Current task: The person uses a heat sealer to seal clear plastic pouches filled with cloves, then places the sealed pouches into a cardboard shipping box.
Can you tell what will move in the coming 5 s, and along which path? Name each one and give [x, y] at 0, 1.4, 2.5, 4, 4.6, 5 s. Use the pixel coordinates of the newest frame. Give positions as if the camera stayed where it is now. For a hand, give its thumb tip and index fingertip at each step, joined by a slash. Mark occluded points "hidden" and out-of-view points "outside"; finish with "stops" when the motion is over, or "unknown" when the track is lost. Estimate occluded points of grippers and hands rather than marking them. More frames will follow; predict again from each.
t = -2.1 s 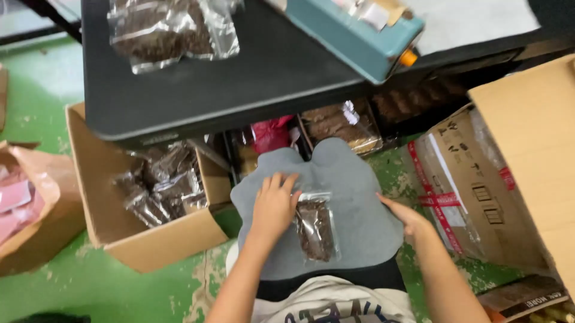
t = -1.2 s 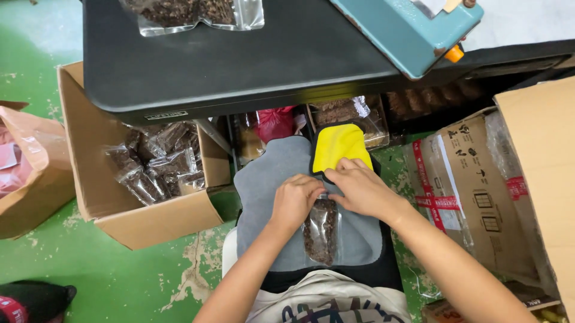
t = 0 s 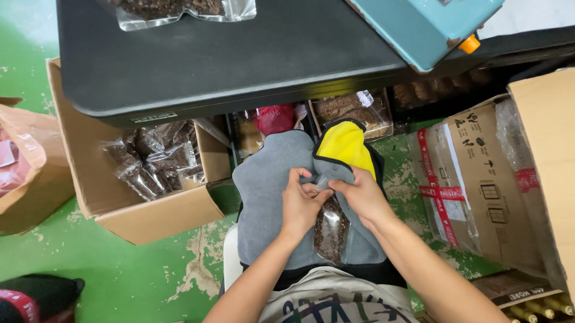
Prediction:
gray and yellow cloth: [307, 193] [312, 193] [312, 189] [322, 191] [333, 193] [348, 189]
clear pouch of cloves: [331, 227] [329, 228] [346, 237] [253, 10] stops
clear pouch of cloves: [180, 11] [180, 11] [180, 11] outside [223, 186] [321, 226]
left hand: [334, 194]/[312, 179] [327, 190]/[329, 188] [340, 195]/[319, 183] [181, 42]/outside [192, 189]/[244, 168] [326, 221]/[297, 181]
right hand: [328, 176]/[324, 167] [354, 177]/[361, 174] [334, 189]/[343, 177] [413, 148]/[411, 143] [473, 158]/[468, 155] [466, 175]/[455, 167]

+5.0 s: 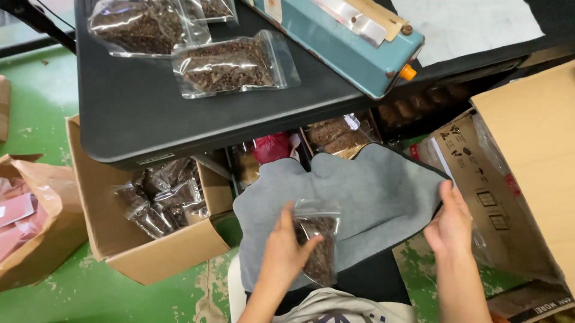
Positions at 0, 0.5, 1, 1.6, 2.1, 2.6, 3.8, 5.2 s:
gray and yellow cloth: [341, 206] [313, 214] [307, 213] [305, 211] [305, 210] [302, 190] stops
clear pouch of cloves: [316, 242] [317, 243] [320, 247] [323, 251] [324, 257] [308, 124] [298, 50] [294, 44]
blue heat sealer: [350, 38] [350, 38] [350, 38] [350, 38] [350, 38] [350, 38] outside outside
left hand: [321, 237]/[291, 202] [307, 207]/[311, 196] [310, 207]/[312, 210] [316, 219]/[294, 202] [316, 220]/[295, 205] [290, 139]/[288, 106] [287, 38]/[281, 22] [289, 35]/[282, 17]
right hand: [446, 182]/[436, 176] [359, 187]/[355, 177] [329, 217]/[319, 199] [317, 215]/[317, 202] [307, 220]/[306, 217] [453, 15]/[449, 6] outside outside

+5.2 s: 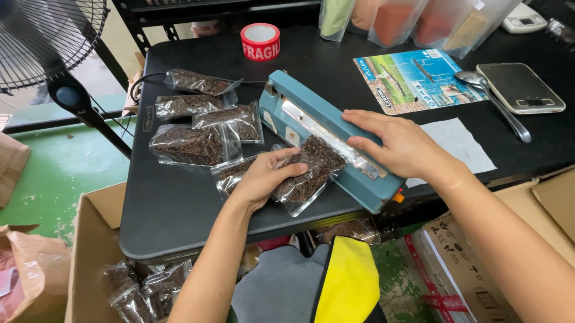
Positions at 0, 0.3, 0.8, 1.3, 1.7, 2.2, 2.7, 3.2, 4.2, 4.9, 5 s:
clear pouch of cloves: [232, 177] [232, 177] [232, 177] [273, 171] [310, 183] stops
clear pouch of cloves: [309, 172] [309, 173] [304, 168] [240, 151] stops
left hand: [306, 166]/[298, 147] [306, 166]/[298, 147] [290, 168]/[283, 140] [277, 193]/[274, 164] [312, 147]/[315, 161] [314, 146]/[318, 162] [312, 144]/[316, 160] [312, 142]/[316, 157] [321, 163]/[314, 171] stops
right hand: [348, 136]/[343, 115] [349, 137]/[343, 116] [346, 134]/[345, 114] [351, 111]/[350, 105] [349, 97]/[354, 103] [351, 134]/[351, 123] [351, 138]/[352, 125] [352, 140]/[352, 127] [368, 137]/[384, 167] [377, 132]/[390, 167] [377, 132]/[391, 168]

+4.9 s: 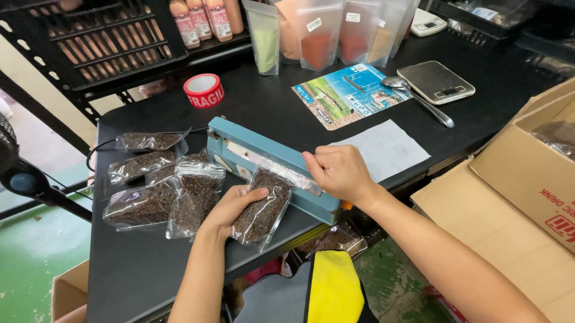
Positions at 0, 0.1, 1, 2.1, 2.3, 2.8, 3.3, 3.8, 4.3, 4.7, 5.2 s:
clear pouch of cloves: [264, 206] [263, 206] [190, 185] hidden hidden hidden hidden hidden [198, 207] [196, 222] outside
clear pouch of cloves: [195, 197] [195, 197] [195, 197] [195, 197] [195, 197] [195, 197] [195, 197] [195, 197] [195, 197] [217, 226] outside
bunch of clove pouches: hidden hidden hidden outside outside outside outside outside [467, 173] [95, 138] [164, 175]
left hand: [269, 190]/[270, 198] [269, 189]/[269, 198] [212, 195]/[195, 197] outside outside outside outside outside [302, 200]/[279, 170] [226, 236]/[198, 200] outside
right hand: [305, 152]/[326, 179] [305, 152]/[327, 179] [241, 190]/[260, 194] outside outside outside outside outside [534, 184]/[488, 103] [163, 145]/[96, 84] [210, 182]/[189, 156]

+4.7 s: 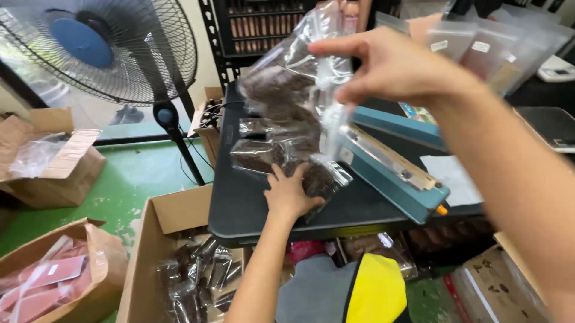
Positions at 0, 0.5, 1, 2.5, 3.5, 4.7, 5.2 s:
gray and yellow cloth: [341, 292] [341, 292] [341, 292] outside outside [338, 322] [339, 321]
clear pouch of cloves: [314, 178] [235, 250] hidden hidden hidden hidden hidden
clear pouch of cloves: [316, 190] [236, 261] hidden hidden hidden hidden hidden
bunch of clove pouches: [296, 85] [278, 138] [270, 137] hidden hidden hidden hidden
clear pouch of cloves: hidden [279, 163] [280, 180] outside outside stops
left hand: [323, 201]/[306, 165] [236, 294]/[227, 247] [210, 248]/[180, 232] [352, 310]/[350, 299] [358, 309]/[361, 311] [353, 312]/[334, 294] [355, 317]/[336, 296]
right hand: [342, 103]/[311, 48] [312, 156]/[299, 130] [295, 195]/[300, 164] outside [369, 320]/[367, 302] [367, 317]/[374, 313] [372, 318]/[376, 314]

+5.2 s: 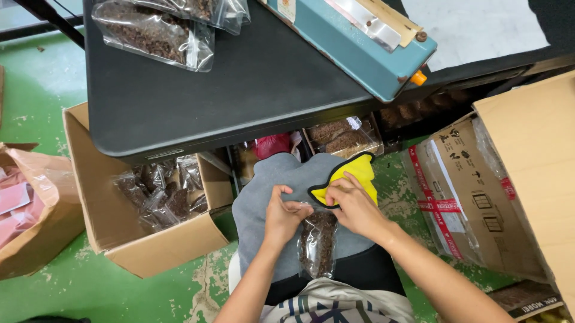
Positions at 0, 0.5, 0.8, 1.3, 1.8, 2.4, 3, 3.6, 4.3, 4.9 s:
gray and yellow cloth: [304, 208] [302, 208] [303, 206] [302, 207] [314, 229] [296, 204] [301, 225] [308, 213] [305, 212] [301, 209]
clear pouch of cloves: [317, 242] [316, 243] [319, 242] [318, 240] [290, 196] [219, 81] stops
clear pouch of cloves: [193, 9] [193, 9] [193, 9] [193, 9] [193, 9] outside [275, 141] [316, 240] [319, 242] [321, 243]
left hand: [312, 210]/[293, 192] [316, 211]/[294, 194] [315, 210]/[297, 196] [317, 214]/[299, 197] [279, 173]/[254, 153] [216, 44]/[231, 12] [246, 123]/[245, 100] [315, 212]/[316, 188] [316, 203]/[318, 205] [319, 215]/[297, 196]
right hand: [330, 209]/[334, 205] [317, 208]/[325, 201] [313, 204]/[320, 200] [308, 197]/[310, 198] [349, 173]/[354, 157] [327, 145]/[327, 148] [324, 189]/[328, 172] [377, 188]/[374, 180] [323, 215]/[328, 200] [320, 209]/[325, 207]

